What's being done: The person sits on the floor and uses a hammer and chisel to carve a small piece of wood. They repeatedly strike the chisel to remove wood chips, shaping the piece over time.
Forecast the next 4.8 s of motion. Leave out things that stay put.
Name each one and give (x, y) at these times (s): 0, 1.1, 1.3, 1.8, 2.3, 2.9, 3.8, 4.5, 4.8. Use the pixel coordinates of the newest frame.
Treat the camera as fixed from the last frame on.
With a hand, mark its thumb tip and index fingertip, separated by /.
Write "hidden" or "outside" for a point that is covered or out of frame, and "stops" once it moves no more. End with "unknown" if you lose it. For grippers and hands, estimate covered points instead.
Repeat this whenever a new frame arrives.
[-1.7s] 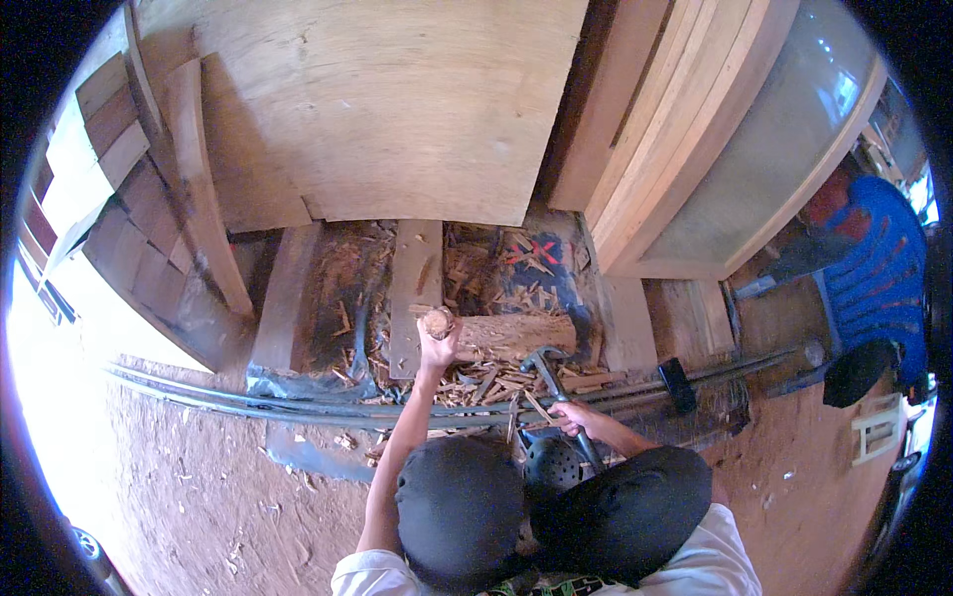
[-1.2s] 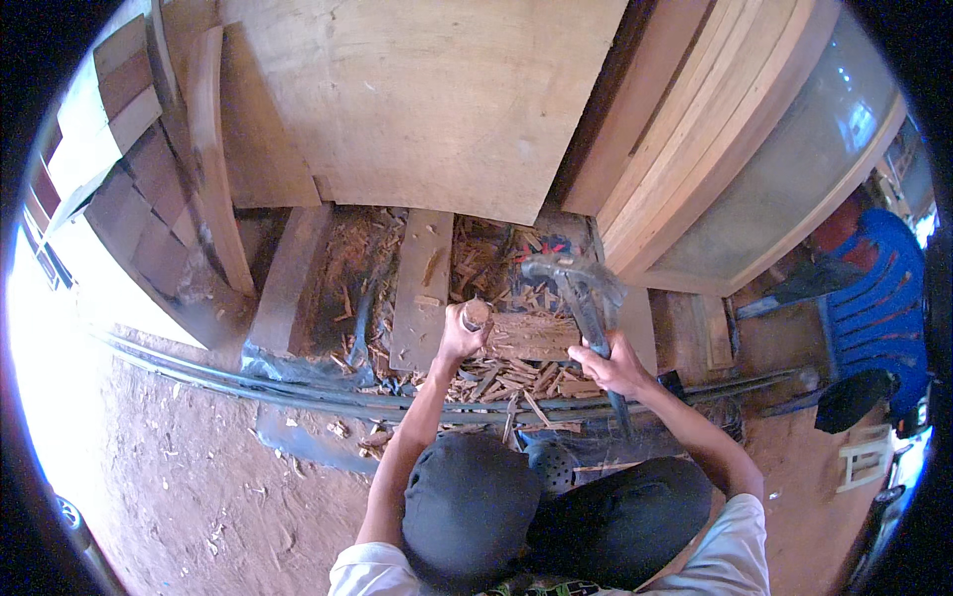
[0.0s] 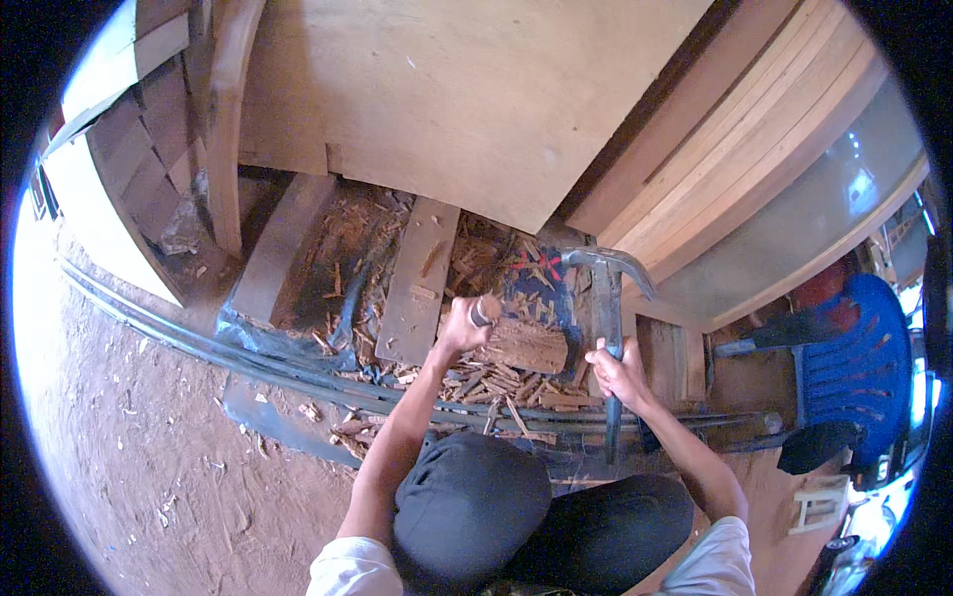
claw hammer with dark handle: (612, 328) (575, 339) (565, 355) (536, 393) (535, 396) (531, 395) (537, 390) (564, 346) (613, 319)
wooden-handled chisel: (478, 317) (470, 305) (457, 290) (428, 314) (414, 323) (411, 336) (444, 341) (469, 332) (468, 327)
left hand: (490, 322)/(487, 321) (486, 309)/(481, 309) (476, 293)/(470, 291) (424, 283)/(421, 292) (434, 310)/(425, 307) (430, 326)/(417, 325) (465, 344)/(457, 334) (487, 336)/(478, 330) (482, 333)/(472, 325)
right hand: (587, 357)/(603, 362) (563, 359)/(575, 365) (553, 373)/(565, 381) (524, 402)/(538, 408) (521, 405)/(536, 412) (519, 404)/(531, 407) (527, 397)/(537, 402) (559, 367)/(571, 375) (593, 349)/(602, 356)

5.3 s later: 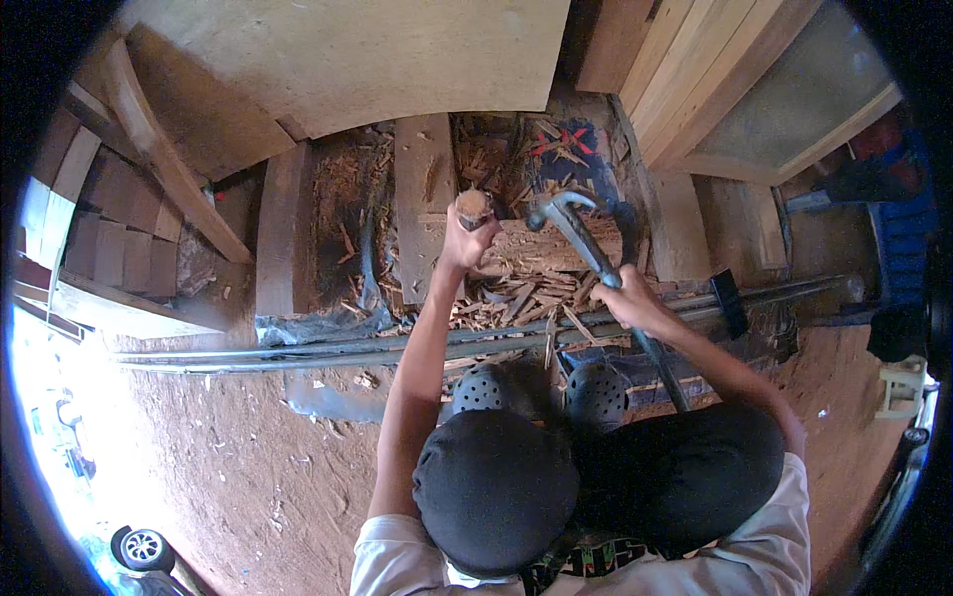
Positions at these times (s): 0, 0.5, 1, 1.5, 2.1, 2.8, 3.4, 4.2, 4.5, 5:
claw hammer with dark handle: (603, 271) (594, 294) (585, 301) (587, 296) (595, 297) (586, 244) (622, 219) (618, 297) (592, 316) (589, 328)
wooden-handled chisel: (474, 221) (466, 216) (448, 237) (448, 237) (470, 238) (467, 248) (479, 236) (448, 220) (443, 234) (448, 238)
left hand: (498, 222)/(490, 218) (488, 209)/(480, 209) (476, 230)/(466, 232) (475, 231)/(465, 231) (489, 236)/(481, 235) (493, 252)/(485, 245) (501, 246)/(492, 237) (455, 192)/(454, 206) (467, 214)/(454, 216) (480, 226)/(471, 228)
right hand: (594, 295)/(608, 304) (586, 309)/(601, 312) (577, 314)/(586, 313) (576, 302)/(582, 295) (581, 298)/(586, 303) (571, 256)/(579, 242) (610, 238)/(615, 205) (609, 296)/(614, 303) (581, 316)/(596, 304) (581, 328)/(590, 320)

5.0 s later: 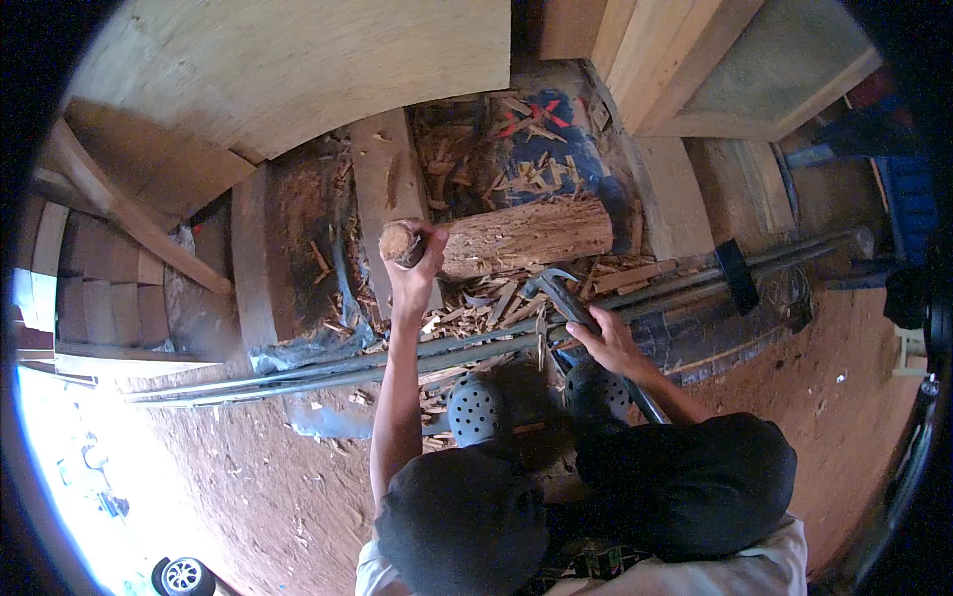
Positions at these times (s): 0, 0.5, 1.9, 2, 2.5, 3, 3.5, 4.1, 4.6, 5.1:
wooden-handled chisel: (410, 250) (407, 252) (399, 248) (399, 248) (400, 249) (397, 253) (408, 253) (419, 248) (404, 248) (429, 250)
left hand: (443, 232)/(434, 235) (437, 238)/(426, 236) (433, 242)/(413, 245) (433, 243)/(414, 245) (437, 246)/(419, 249) (432, 244)/(411, 249) (442, 239)/(423, 245) (449, 235)/(436, 242) (430, 237)/(415, 232) (454, 239)/(447, 240)
right hand: (573, 324)/(585, 311) (574, 334)/(583, 325) (575, 344)/(583, 336) (575, 344)/(583, 337) (577, 338)/(587, 340) (575, 341)/(584, 341) (578, 346)/(578, 324) (578, 327)/(580, 333) stops

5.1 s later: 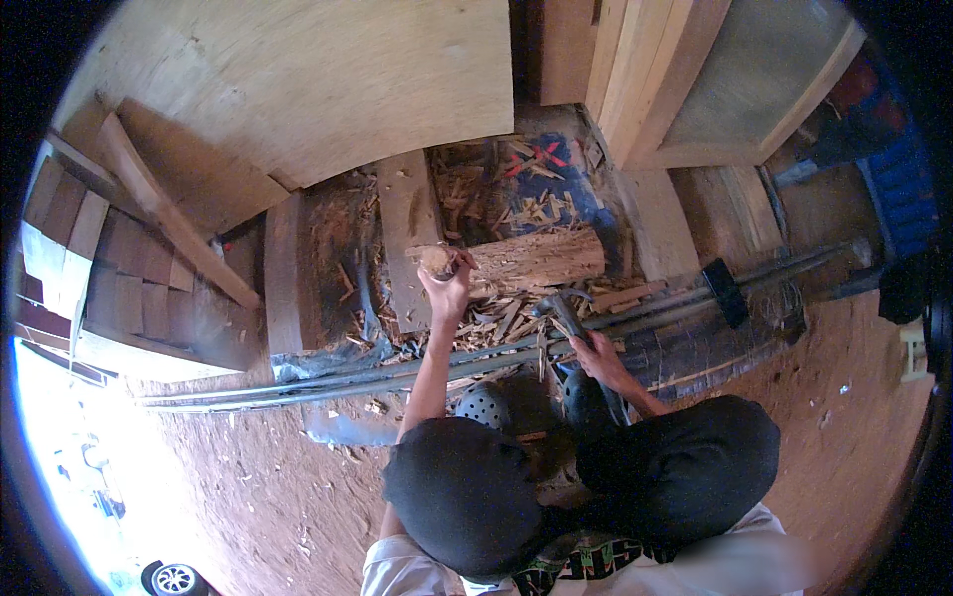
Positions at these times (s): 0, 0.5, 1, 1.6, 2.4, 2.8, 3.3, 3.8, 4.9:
claw hammer with dark handle: (582, 337) (597, 299) (572, 262) (566, 225) (593, 303) (593, 305) (590, 307) (589, 305) (610, 318)
wooden-handled chisel: (444, 270) (468, 283) (498, 275) (469, 261) (439, 240) (438, 252) (421, 266) (438, 270) (431, 255)
left hand: (465, 261)/(459, 261) (485, 269)/(476, 261) (512, 278)/(499, 262) (480, 258)/(478, 254) (457, 239)/(459, 238) (448, 233)/(443, 228) (437, 255)/(424, 251) (459, 265)/(450, 258) (452, 241)/(434, 235)
right hand: (574, 341)/(574, 347) (585, 313)/(590, 288) (548, 258)/(559, 261) (544, 239)/(552, 242) (574, 292)/(586, 299) (572, 291)/(580, 296) (572, 298)/(586, 306) (571, 299)/(586, 304) (595, 307)/(600, 303)

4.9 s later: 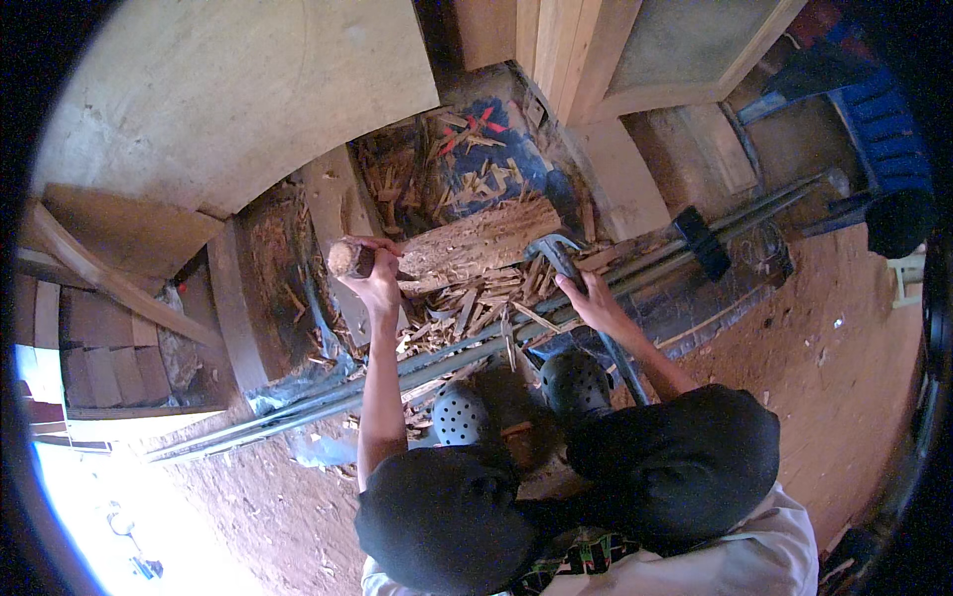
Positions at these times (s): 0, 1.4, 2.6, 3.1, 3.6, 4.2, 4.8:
claw hammer with dark handle: (578, 291) (578, 290) (578, 292) (579, 290) (580, 291) (539, 230) (499, 155)
wooden-handled chisel: (365, 264) (361, 238) (360, 236) (357, 240) (364, 265) (396, 251) (405, 247)
left hand: (384, 243)/(364, 240) (375, 209)/(371, 219) (375, 208)/(366, 218) (371, 212)/(362, 222) (381, 239)/(371, 247) (420, 236)/(412, 244) (425, 240)/(418, 245)
right hand: (560, 282)/(565, 275) (562, 289)/(568, 277) (561, 290)/(568, 275) (561, 290)/(570, 281) (560, 292)/(569, 279) (520, 266)/(521, 252) (479, 193)/(485, 201)

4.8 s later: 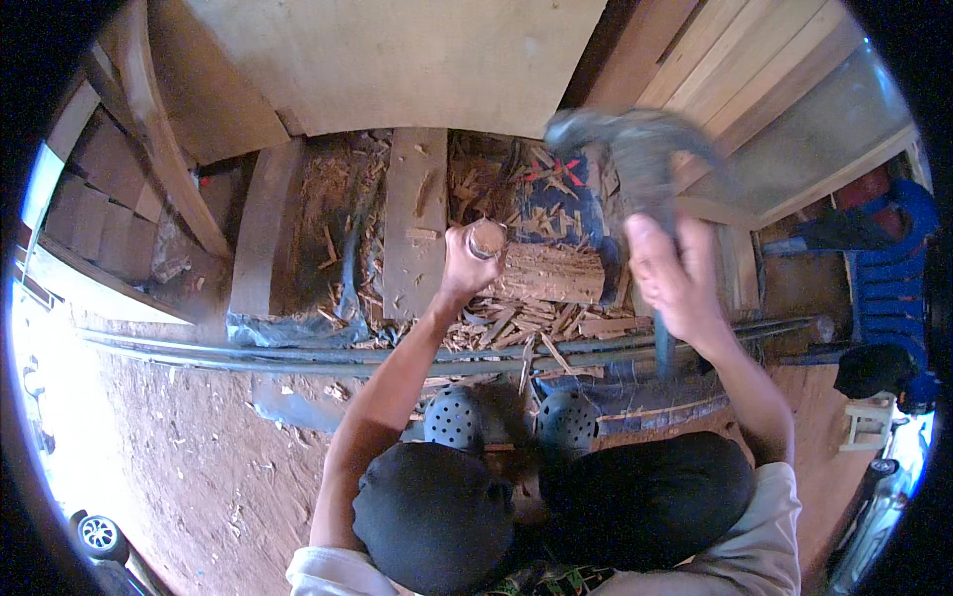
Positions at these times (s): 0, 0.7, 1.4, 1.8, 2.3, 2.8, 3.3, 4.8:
claw hammer with dark handle: (652, 216) (585, 272) (584, 325) stops
wooden-handled chisel: (481, 246) (477, 241) (459, 211) (453, 208) (451, 209) (458, 208) (448, 222) (406, 302)
left hand: (502, 247)/(493, 249) (501, 230)/(491, 231) (488, 185)/(480, 188) (479, 178)/(470, 185) (478, 176)/(469, 184) (487, 182)/(478, 189) (468, 182)/(461, 188) (408, 276)/(393, 285)
right hand: (634, 235)/(619, 241) (554, 258)/(572, 273) (566, 315)/(578, 320) stops

